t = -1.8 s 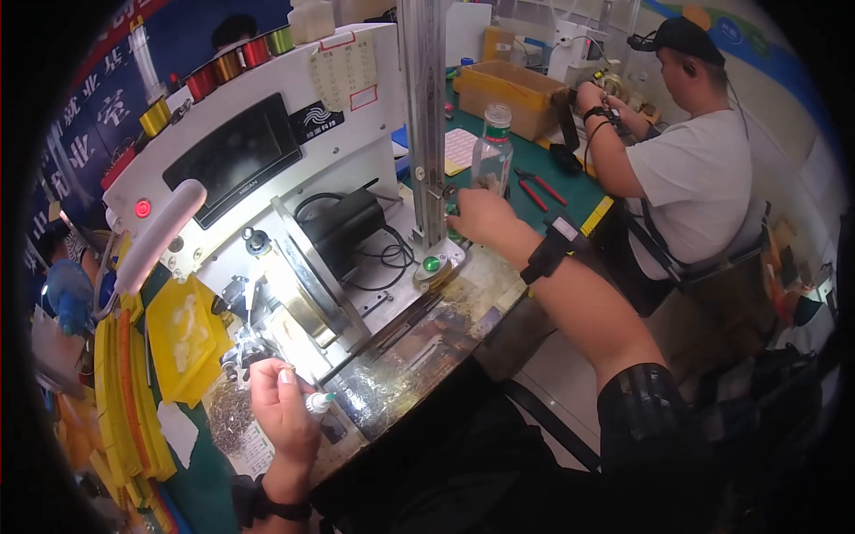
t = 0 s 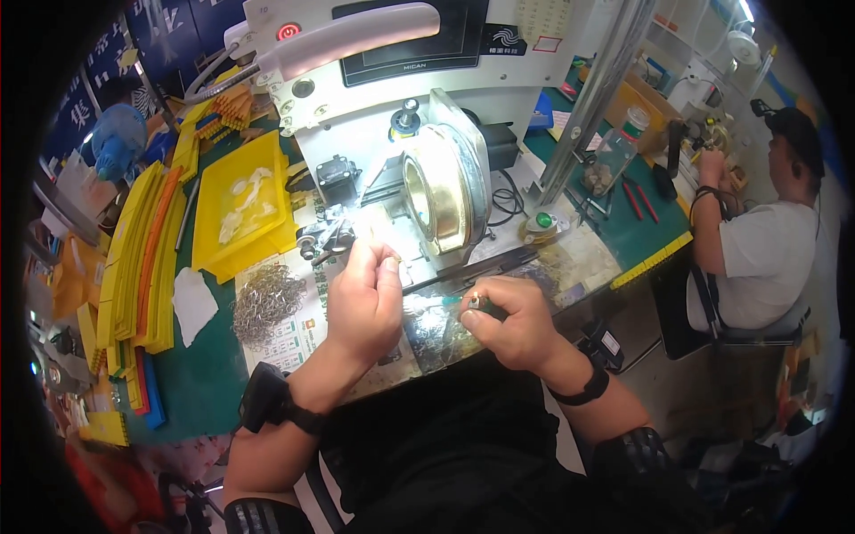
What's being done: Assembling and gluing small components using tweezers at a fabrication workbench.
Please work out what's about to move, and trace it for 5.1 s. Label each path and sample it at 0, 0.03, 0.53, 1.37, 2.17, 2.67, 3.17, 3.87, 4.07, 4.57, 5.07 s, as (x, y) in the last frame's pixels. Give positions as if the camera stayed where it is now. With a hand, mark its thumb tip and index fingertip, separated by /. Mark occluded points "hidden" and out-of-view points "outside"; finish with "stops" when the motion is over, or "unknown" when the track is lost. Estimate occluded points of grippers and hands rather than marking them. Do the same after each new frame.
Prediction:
translucent glue bottle with green tip: (419, 306) (420, 306) (421, 304) (424, 302) (547, 251) (509, 242) (507, 239) (595, 235) (631, 228) (703, 100) (637, 102)
right hand: (467, 316)/(468, 314) (467, 316)/(468, 313) (467, 317)/(470, 318) (409, 327)/(418, 286) (537, 279)/(555, 230) (478, 265)/(498, 218) (479, 262)/(496, 216) (615, 247)/(616, 214) (638, 237)/(642, 207) (696, 90)/(697, 99) (641, 91)/(652, 95)

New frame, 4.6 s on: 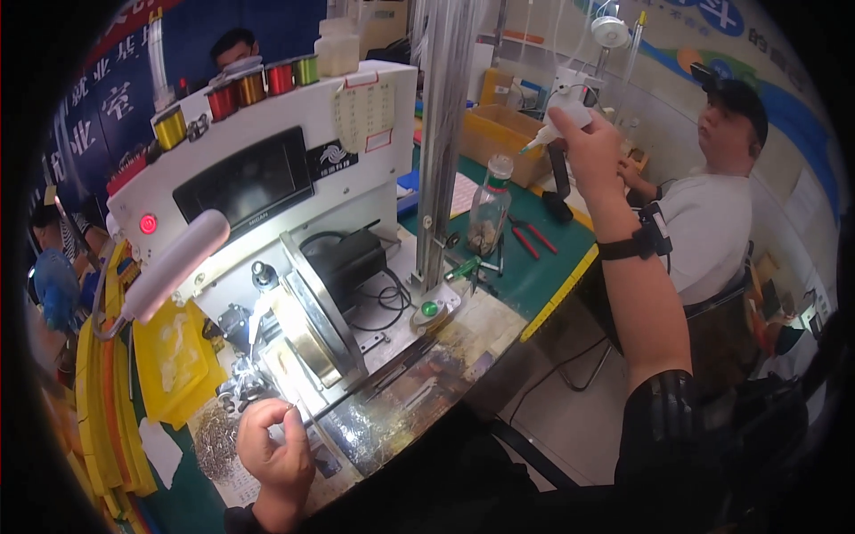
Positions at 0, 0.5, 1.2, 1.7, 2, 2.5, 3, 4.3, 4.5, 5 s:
translucent glue bottle with green tip: (565, 117) (501, 146) (504, 155) stops
small metal hook with gold wrapping: hidden hidden hidden hidden hidden hidden (268, 352) (286, 352) hidden hidden
left hand: (289, 412)/(286, 413) (296, 405)/(292, 407) (295, 391)/(292, 394) (290, 393)/(288, 396) (293, 395)/(290, 397) (274, 387)/(267, 385) (261, 365)/(250, 356) (282, 366)/(276, 358) (297, 349)/(291, 339) (297, 339)/(293, 328)
right hand: (554, 112)/(560, 119) (501, 134)/(515, 132) (562, 170)/(558, 182) (609, 230)/(604, 246) (646, 263)/(627, 273) (514, 327)/(505, 310) (312, 354)/(294, 336) (373, 284)/(367, 274) (348, 316)/(339, 309) (337, 329)/(318, 315)

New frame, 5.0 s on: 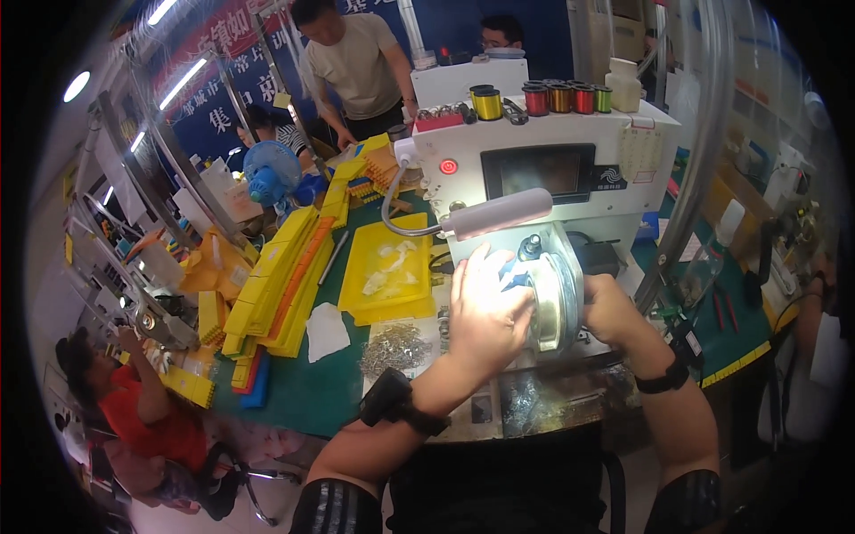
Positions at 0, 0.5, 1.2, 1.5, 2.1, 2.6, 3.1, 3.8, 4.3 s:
small metal hook with gold wrapping: hidden hidden (541, 329) (536, 333) (509, 355) (504, 354) (509, 357) (530, 364) (535, 370)
dark metal tweezer snips: hidden hidden hidden hidden hidden (667, 327) (664, 328) (647, 370) (555, 366)
left hand: (525, 305)/(528, 295) (515, 311)/(512, 293) (533, 348)/(532, 331) (523, 343)/(522, 336) (503, 358)/(502, 354) (497, 356)/(495, 352) (502, 358)/(500, 355) (521, 368)/(520, 364) (527, 374)/(528, 366)
right hand: (557, 312)/(546, 295) (607, 279)/(610, 281) (553, 332)/(558, 330) (552, 336)/(561, 333) (663, 347)/(667, 343) (678, 329)/(678, 322) (669, 334)/(668, 325) (654, 360)/(647, 358) (572, 380)/(559, 351)

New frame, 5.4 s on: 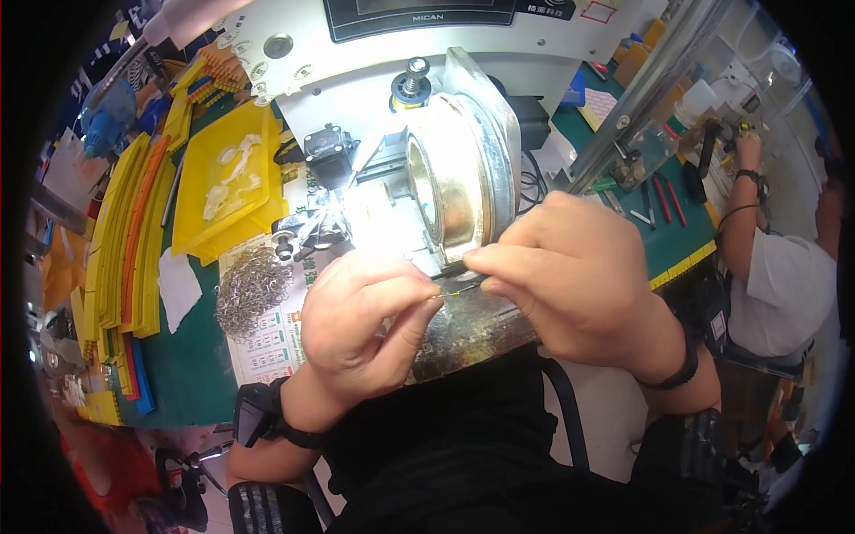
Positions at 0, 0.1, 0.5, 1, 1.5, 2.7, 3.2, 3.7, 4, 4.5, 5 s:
small metal hook with gold wrapping: (445, 295) (450, 293) (448, 294) (448, 294) (449, 294) (452, 293) (451, 293) (453, 300) (455, 301) (453, 300) (444, 314)
dark metal tweezer snips: (472, 282) (476, 279) (474, 292) (471, 293) (473, 287) (472, 297) (490, 286) (508, 307) (505, 308) (540, 307) (465, 316)
right hand: (497, 286)/(488, 269) (499, 282)/(490, 261) (502, 302)/(480, 273) (498, 302)/(481, 278) (500, 292)/(486, 269) (502, 304)/(489, 282) (509, 297)/(497, 268) (481, 315)/(476, 293) (483, 304)/(472, 296) (516, 331)/(505, 297) (456, 345)/(460, 310)

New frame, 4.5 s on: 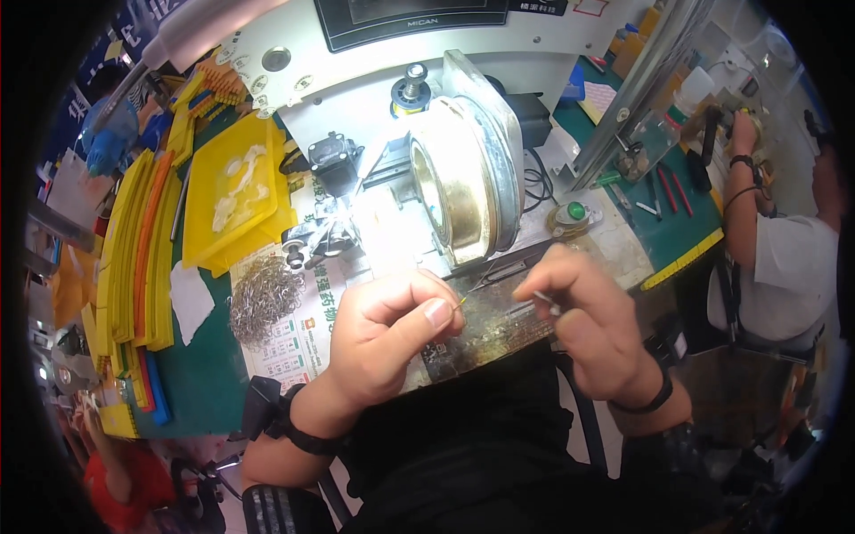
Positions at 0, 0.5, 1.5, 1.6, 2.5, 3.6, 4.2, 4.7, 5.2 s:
dark metal tweezer snips: (549, 303) (476, 316) (527, 309) (519, 307) (473, 293) (464, 289) (470, 295) stops
left hand: (442, 307)/(452, 323) (441, 318)/(443, 323) (433, 298)/(440, 325) (433, 298)/(440, 325) (429, 297)/(440, 319) (432, 293)/(438, 320) (436, 299)/(439, 326) stops
right hand: (527, 328)/(515, 295) (468, 344)/(472, 310) (527, 323)/(521, 273) (528, 318)/(519, 266) (508, 301)/(481, 261) (500, 293)/(478, 262) (510, 298)/(484, 263) stops

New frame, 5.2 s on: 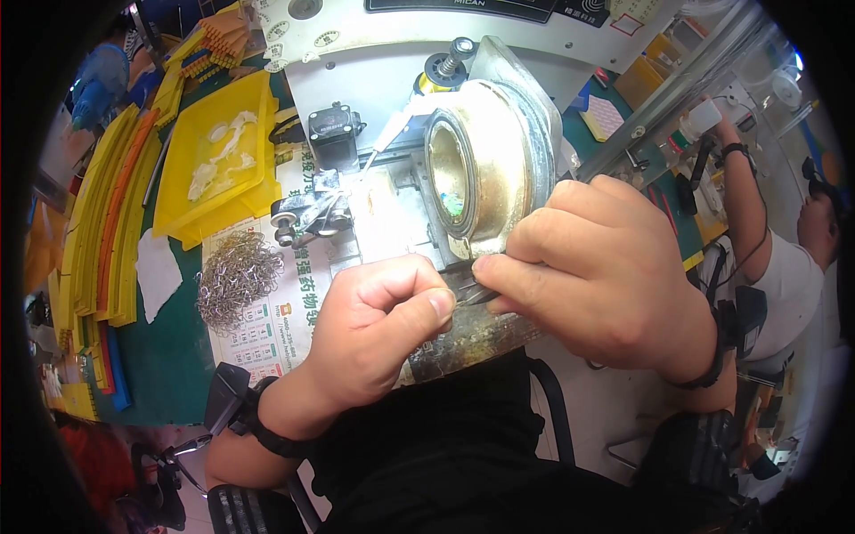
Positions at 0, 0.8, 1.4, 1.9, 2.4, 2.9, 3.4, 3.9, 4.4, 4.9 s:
dark metal tweezer snips: (481, 296) (556, 312) (532, 301) (538, 285) (537, 286) (529, 338) (531, 319) (549, 311) (500, 311) (498, 309)
left hand: (444, 297)/(442, 326) (445, 310)/(441, 319) (453, 315)/(444, 314) (453, 314)/(448, 311) (444, 315)/(441, 325) (431, 298)/(433, 334) (439, 302)/(434, 286) (428, 306)/(446, 297) (408, 321)/(449, 304) (416, 327)/(450, 306)
right hand: (519, 301)/(502, 265) (498, 326)/(497, 294) (466, 312)/(456, 298) (462, 307)/(457, 299) (468, 306)/(458, 305) (498, 304)/(484, 282) (482, 307)/(479, 291) (545, 340)/(538, 266) (516, 330)/(519, 279) (511, 325)/(512, 283)

